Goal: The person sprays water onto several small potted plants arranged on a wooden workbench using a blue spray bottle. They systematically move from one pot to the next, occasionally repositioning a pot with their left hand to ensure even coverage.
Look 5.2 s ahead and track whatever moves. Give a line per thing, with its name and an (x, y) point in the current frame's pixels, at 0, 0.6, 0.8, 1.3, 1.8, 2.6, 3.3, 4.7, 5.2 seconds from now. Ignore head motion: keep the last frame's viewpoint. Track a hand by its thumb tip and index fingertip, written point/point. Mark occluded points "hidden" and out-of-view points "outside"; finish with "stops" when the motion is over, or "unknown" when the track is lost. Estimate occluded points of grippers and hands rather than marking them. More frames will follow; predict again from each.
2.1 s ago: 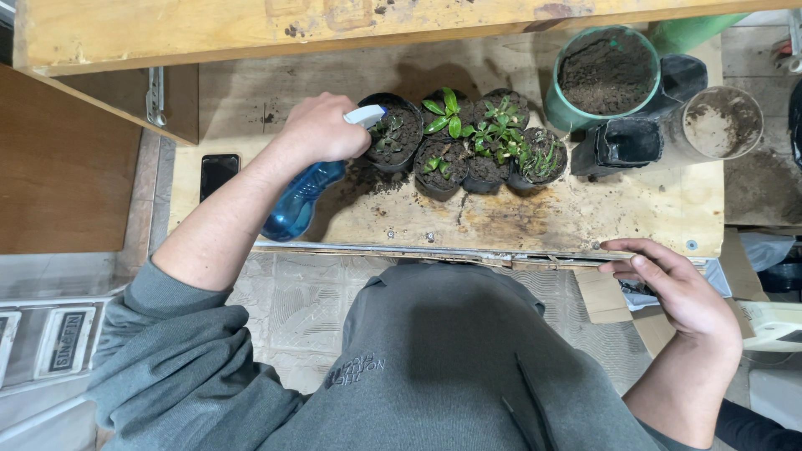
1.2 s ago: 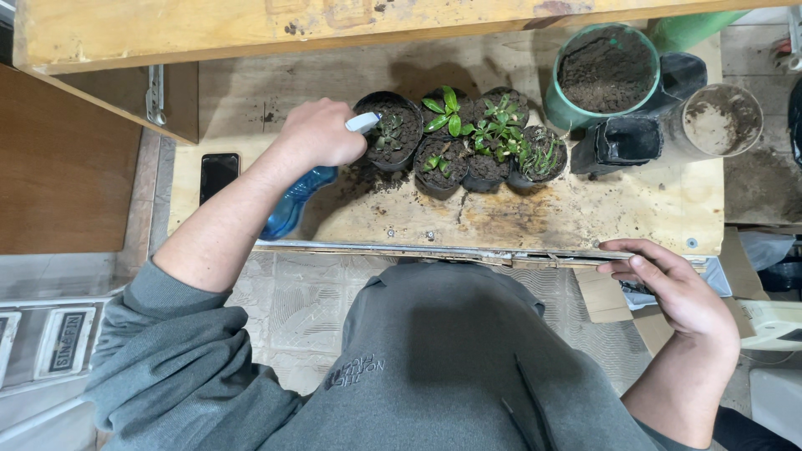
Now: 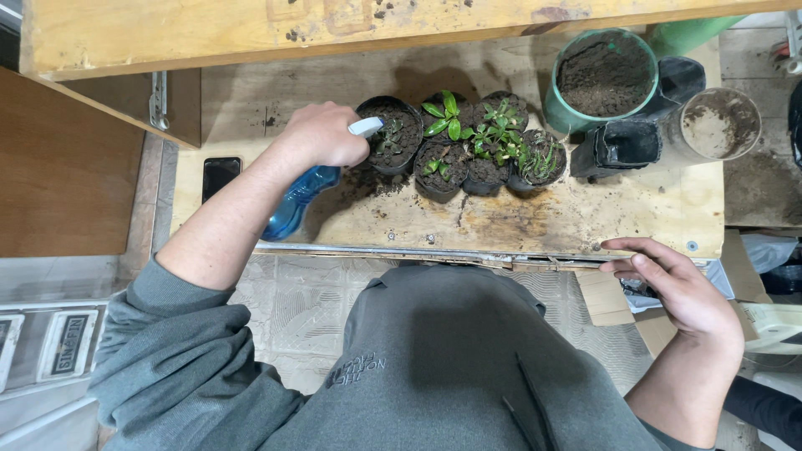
blue spray bottle: (309, 183) (307, 185) (310, 184) (320, 195) (329, 197) (365, 199) (391, 202) (433, 216) (460, 221)
left hand: (351, 152)/(352, 154) (353, 150)/(348, 158) (355, 149)/(355, 156) (366, 159)/(362, 164) (371, 162)/(376, 160) (394, 171)/(406, 145) (398, 197)/(410, 149) (441, 222)/(472, 179) (467, 228)/(494, 184)
right hand: (634, 255)/(611, 245) (636, 257)/(613, 245) (634, 258)/(611, 245) (633, 262)/(610, 249) (634, 259)/(609, 248) (633, 264)/(609, 250) (616, 265)/(595, 249) stops

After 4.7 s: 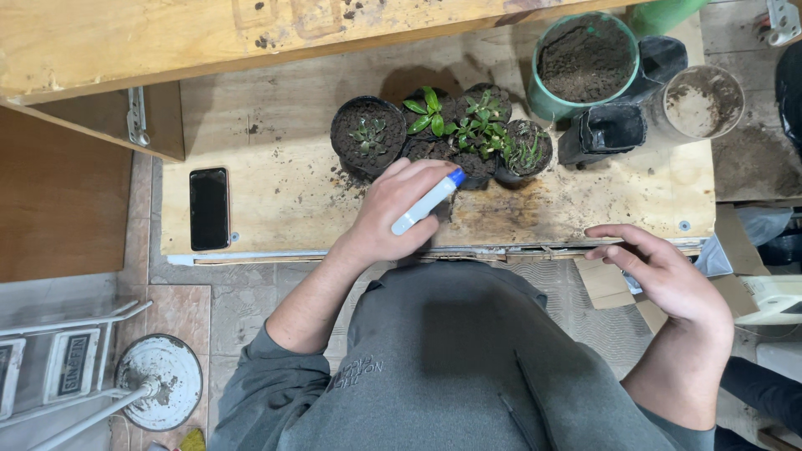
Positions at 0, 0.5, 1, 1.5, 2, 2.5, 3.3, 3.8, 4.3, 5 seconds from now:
blue spray bottle: (420, 213) (447, 216) (479, 205) (508, 201) (507, 202) (504, 208) (505, 211) (532, 219) (599, 232) (599, 234)
left hand: (428, 218)/(456, 173) (455, 222)/(479, 176) (495, 204)/(506, 158) (527, 196)/(516, 152) (543, 197)/(509, 155) (510, 241)/(497, 166) (341, 201)/(342, 198) stops
right hand: (609, 249)/(587, 234) (607, 254)/(588, 235) (601, 251)/(587, 231) (600, 224)/(598, 206) (553, 223)/(559, 178) (518, 242)/(527, 171) (494, 213)/(518, 160) (525, 205)/(523, 175) (579, 187)/(570, 179) (567, 180)/(563, 198)

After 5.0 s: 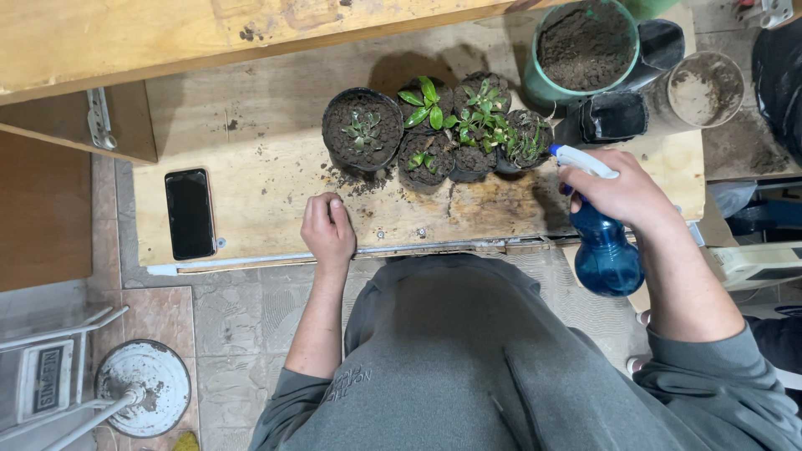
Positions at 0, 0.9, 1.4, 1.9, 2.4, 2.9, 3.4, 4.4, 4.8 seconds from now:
blue spray bottle: (599, 225) (595, 222) (596, 221) (599, 222) (598, 215) (599, 217) (599, 216) (601, 211) (601, 209)
right hand: (567, 172)/(563, 190) (560, 171)/(561, 182) (565, 169)/(566, 195) (559, 172)/(567, 194) (562, 166)/(560, 180) (559, 168)/(559, 185) (562, 167)/(564, 188) (565, 159)/(563, 180) (565, 155)/(561, 173)

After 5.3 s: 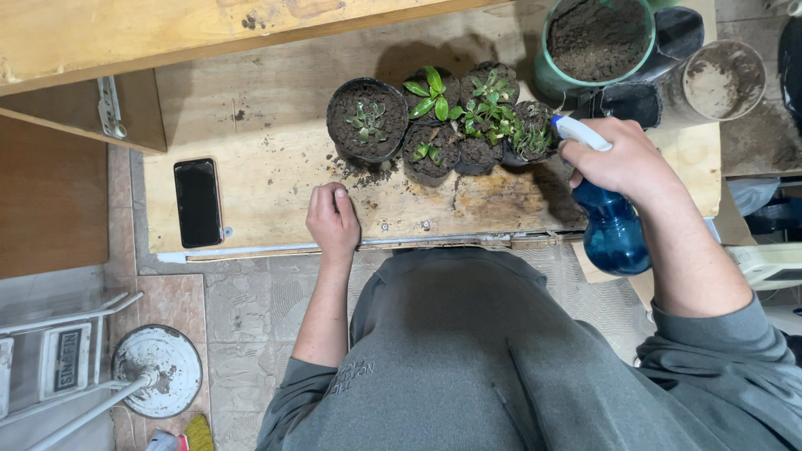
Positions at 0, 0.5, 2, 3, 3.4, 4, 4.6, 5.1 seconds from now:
blue spray bottle: (606, 202) (607, 207) (599, 167) (600, 162) (594, 194) (574, 218) stops
right hand: (572, 147)/(568, 165) (573, 151)/(570, 171) (538, 119)/(536, 123) (552, 112)/(552, 121) (552, 139)/(556, 155) (515, 181)/(522, 192) (515, 181)/(521, 186) (519, 180)/(523, 185)

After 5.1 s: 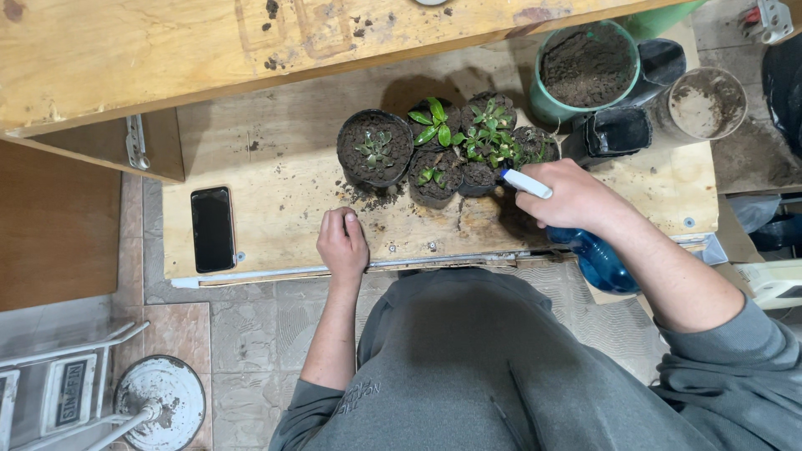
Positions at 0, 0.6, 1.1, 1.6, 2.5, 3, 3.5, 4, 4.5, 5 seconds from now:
blue spray bottle: (579, 237) (572, 242) (573, 239) (582, 239) (600, 205) stops
right hand: (520, 200)/(524, 205) (514, 207)/(521, 212) (518, 200)/(521, 206) (526, 203)/(530, 205) (540, 154)/(546, 164) stops

